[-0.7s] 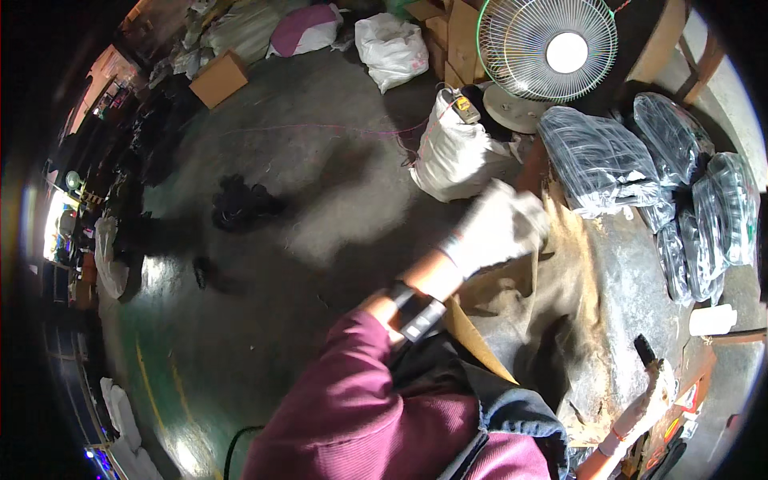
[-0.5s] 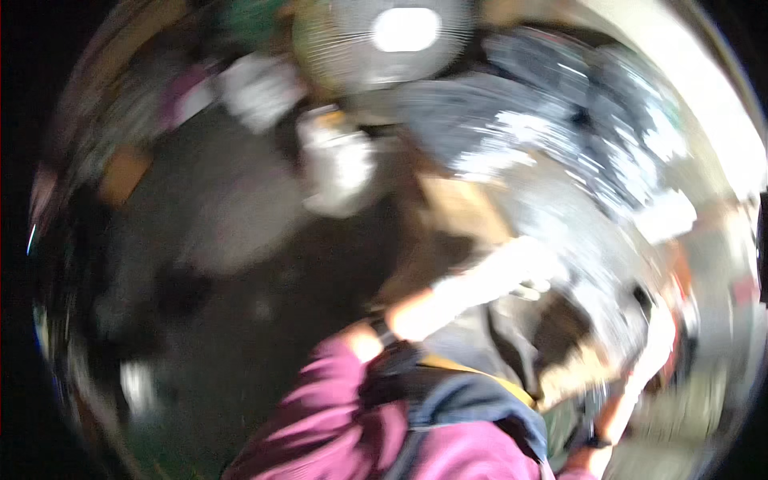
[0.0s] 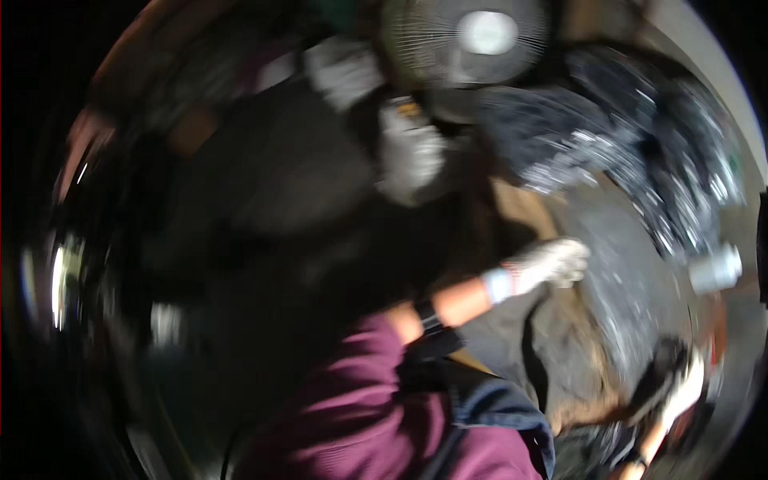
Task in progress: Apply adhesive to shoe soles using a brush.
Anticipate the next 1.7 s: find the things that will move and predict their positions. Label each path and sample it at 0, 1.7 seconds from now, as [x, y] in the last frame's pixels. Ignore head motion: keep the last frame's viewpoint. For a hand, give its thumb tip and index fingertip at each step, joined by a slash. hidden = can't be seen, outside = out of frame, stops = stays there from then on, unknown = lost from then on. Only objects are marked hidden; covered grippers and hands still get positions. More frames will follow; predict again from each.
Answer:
left hand: [575, 247]/[586, 255] [549, 240]/[549, 221]
right hand: [685, 360]/[692, 350] [616, 277]/[625, 271]

